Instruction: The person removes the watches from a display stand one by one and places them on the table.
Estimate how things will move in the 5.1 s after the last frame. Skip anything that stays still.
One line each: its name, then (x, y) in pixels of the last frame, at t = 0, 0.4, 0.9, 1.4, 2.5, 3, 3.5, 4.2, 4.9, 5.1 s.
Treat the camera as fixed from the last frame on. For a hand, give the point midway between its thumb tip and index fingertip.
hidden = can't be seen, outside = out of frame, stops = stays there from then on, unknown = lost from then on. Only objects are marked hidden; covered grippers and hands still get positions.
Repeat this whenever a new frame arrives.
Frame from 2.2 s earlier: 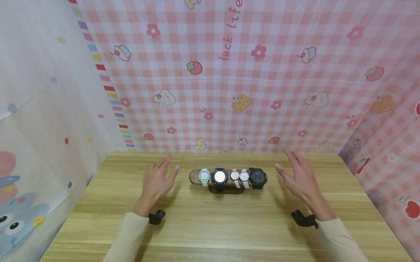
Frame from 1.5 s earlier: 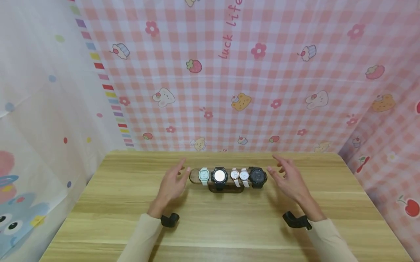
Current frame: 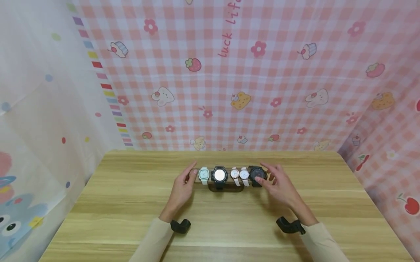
black watch with dark face: (258, 175) (258, 176) (259, 176) (261, 176) (266, 176) (273, 180) (277, 186) (273, 197) (271, 205) (270, 206)
right hand: (255, 169) (254, 170) (255, 171) (258, 171) (263, 172) (267, 176) (270, 180) (265, 192) (262, 199) (262, 200)

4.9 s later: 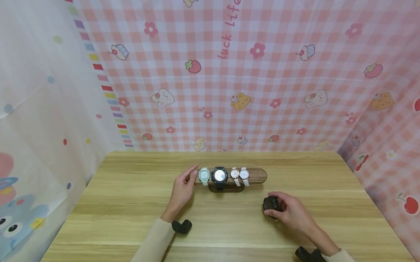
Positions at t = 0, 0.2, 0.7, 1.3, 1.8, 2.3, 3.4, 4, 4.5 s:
right hand: (263, 199) (262, 200) (260, 201) (257, 200) (258, 200) (261, 187) (241, 169) (240, 170) (238, 172)

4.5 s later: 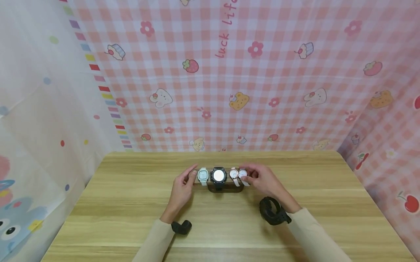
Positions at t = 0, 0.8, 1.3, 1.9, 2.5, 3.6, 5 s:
small white watch with pale lilac face: (243, 175) (246, 175) (254, 175) (262, 175) (269, 174) (255, 184) (242, 207)
right hand: (237, 172) (241, 172) (249, 172) (257, 171) (263, 171) (249, 181) (237, 202)

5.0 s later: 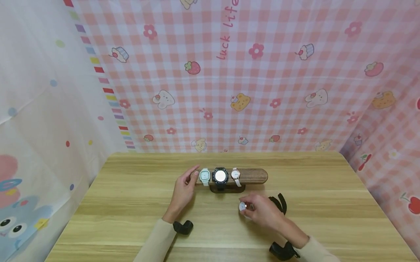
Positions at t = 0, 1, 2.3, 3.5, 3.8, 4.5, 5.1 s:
right hand: (238, 203) (234, 208) (240, 171) (230, 169) stops

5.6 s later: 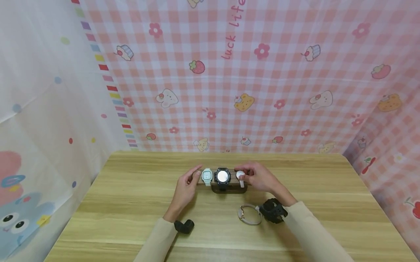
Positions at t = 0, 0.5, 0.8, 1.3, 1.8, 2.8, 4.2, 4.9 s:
small white watch with rose-gold case: (240, 175) (245, 175) (250, 175) (261, 175) (268, 174) (248, 186) (223, 212) (224, 216)
right hand: (235, 172) (239, 172) (244, 172) (254, 171) (261, 170) (241, 181) (218, 204) (218, 211)

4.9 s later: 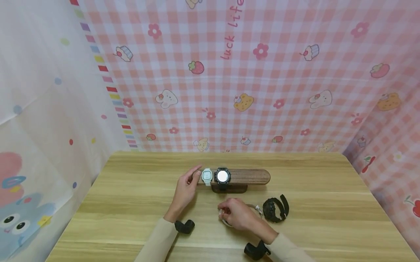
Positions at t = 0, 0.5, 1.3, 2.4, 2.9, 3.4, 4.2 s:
left hand: (200, 167) (201, 167) (201, 167) (201, 167) (198, 167) (205, 170) (210, 173)
right hand: (218, 211) (220, 202) (250, 172) stops

